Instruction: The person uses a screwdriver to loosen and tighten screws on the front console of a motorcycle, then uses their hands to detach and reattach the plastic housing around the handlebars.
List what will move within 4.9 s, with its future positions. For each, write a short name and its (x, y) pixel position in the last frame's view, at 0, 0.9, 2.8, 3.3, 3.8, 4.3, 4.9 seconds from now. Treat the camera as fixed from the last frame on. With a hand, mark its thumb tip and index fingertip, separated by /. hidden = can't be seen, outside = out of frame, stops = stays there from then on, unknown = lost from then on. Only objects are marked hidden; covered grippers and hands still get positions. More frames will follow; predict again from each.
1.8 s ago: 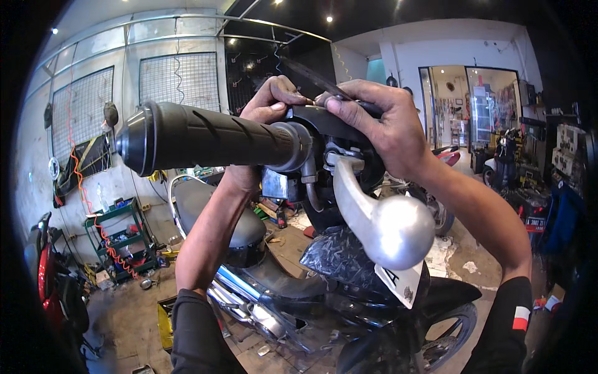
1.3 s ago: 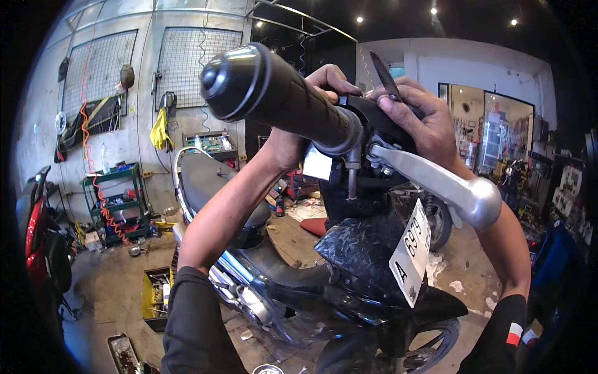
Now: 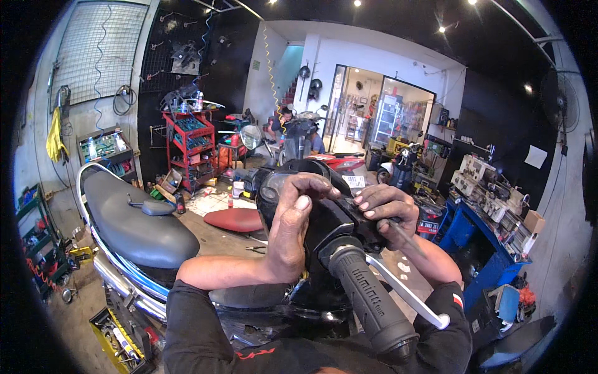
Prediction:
black plastic handlebar housing: (322, 210) (349, 218) (342, 207) (339, 211) (340, 224) (327, 230) (318, 231)
left hand: (302, 203)/(324, 186) (318, 205)/(339, 201) (300, 218)/(313, 224) (314, 216)/(318, 220) (331, 223)/(347, 210) (315, 222)/(331, 216) (318, 261)/(333, 226)
right hand: (382, 224)/(369, 213) (325, 315)/(323, 314) (365, 224)/(352, 216) (359, 228)/(353, 220) (360, 229)/(356, 221) (352, 234)/(349, 225) (350, 237)/(349, 229)

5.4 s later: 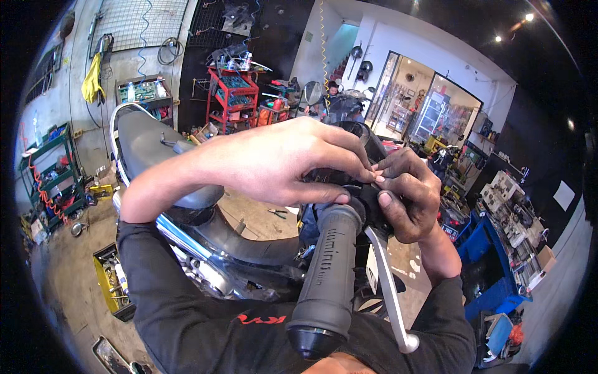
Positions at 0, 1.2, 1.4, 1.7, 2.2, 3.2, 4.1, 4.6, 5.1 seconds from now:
black plastic handlebar housing: (360, 187) (366, 173) (358, 166) (357, 165) (357, 160) (358, 183) (378, 187) (379, 186) (375, 188)
left hand: (339, 205)/(361, 181) (341, 195)/(344, 176) (340, 193)/(340, 178) (337, 189)/(340, 178) (331, 186)/(345, 182) (347, 177)/(371, 174) (354, 162)/(378, 167) (360, 165)/(385, 174) (352, 165)/(375, 172)
right hand: (379, 194)/(379, 186) (384, 195)/(385, 185) (378, 195)/(379, 185) (382, 195)/(385, 185) (388, 195)/(387, 176) (380, 186)/(381, 181) (414, 158)/(396, 166) (434, 156)/(422, 172) (397, 220)/(394, 170)

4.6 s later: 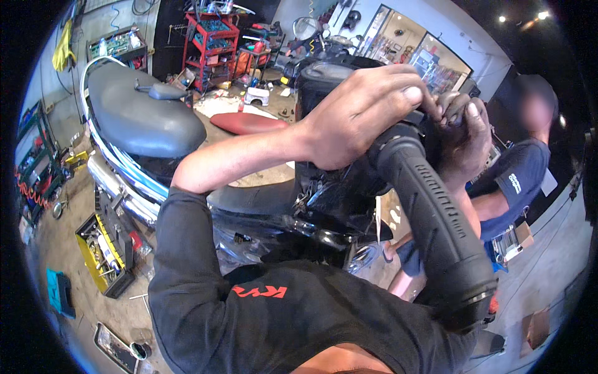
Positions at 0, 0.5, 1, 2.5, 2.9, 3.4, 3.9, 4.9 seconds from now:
black plastic handlebar housing: (416, 126) (414, 127) (421, 128) (402, 123) (396, 122) (410, 124) (410, 118) (402, 99)
left hand: (416, 95)/(425, 113) (407, 93)/(418, 108) (424, 104)/(422, 109) (417, 116)/(409, 108) (403, 86)/(397, 65) (399, 87)/(410, 77) (389, 77)/(399, 68) (390, 67)/(382, 48)
right hand: (472, 105)/(455, 119) (432, 167)/(426, 112) (438, 146)/(433, 113) (381, 157)/(407, 112) (378, 151)/(412, 113) (408, 283)/(418, 270) (408, 313)/(410, 302) (469, 107)/(456, 83)

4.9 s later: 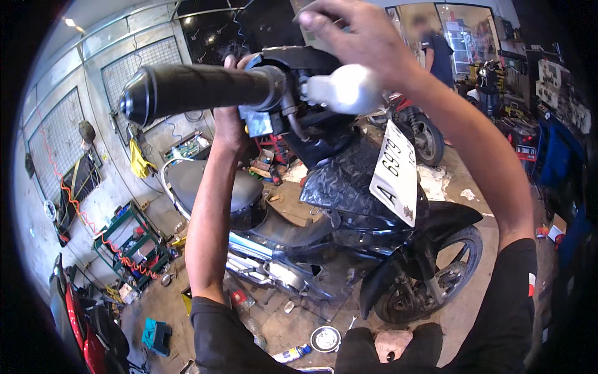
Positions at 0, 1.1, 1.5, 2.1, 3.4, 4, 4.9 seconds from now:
black plastic handlebar housing: (299, 67) (282, 68) (318, 61) (324, 69) (313, 72) (325, 73) (321, 74)
left hand: (230, 67)/(253, 54) (264, 83)/(263, 54) (276, 69)/(280, 46) (250, 44)/(262, 39) (247, 64)/(261, 55) (247, 73)/(264, 59) (233, 78)/(260, 60)
right hand: (303, 17)/(305, 14) (293, 39)/(290, 38) (311, 31)/(307, 43) (311, 38)/(310, 47) (296, 35)/(304, 53) (312, 28)/(311, 49) (267, 39)/(269, 55)

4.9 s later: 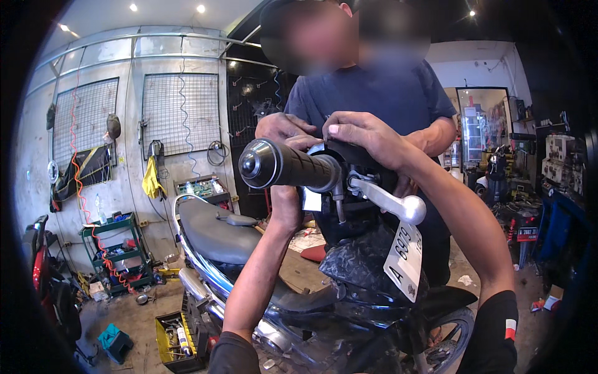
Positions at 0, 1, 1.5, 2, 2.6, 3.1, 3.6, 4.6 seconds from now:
black plastic handlebar housing: (353, 161) (353, 173) stops
left hand: (297, 155)/(317, 144) outside outside outside outside outside outside outside
right hand: (330, 130)/(325, 142) outside outside outside outside outside outside outside

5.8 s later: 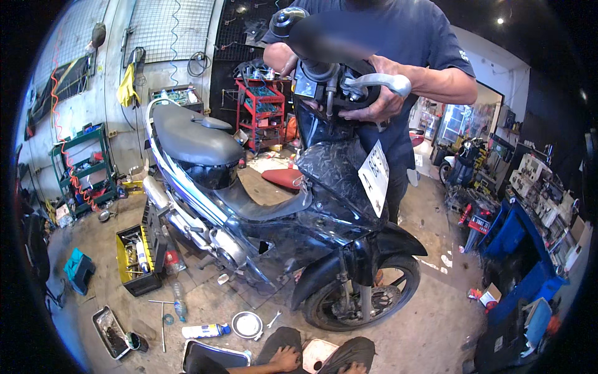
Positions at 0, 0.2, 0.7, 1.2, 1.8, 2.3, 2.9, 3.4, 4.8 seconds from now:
left hand: (301, 363)/(300, 354) (300, 362)/(298, 355) (300, 362)/(298, 356) (299, 362)/(298, 355) (301, 362)/(298, 356) (300, 362)/(298, 355) (300, 362)/(298, 357) (301, 363)/(299, 354) (328, 97)/(338, 46)

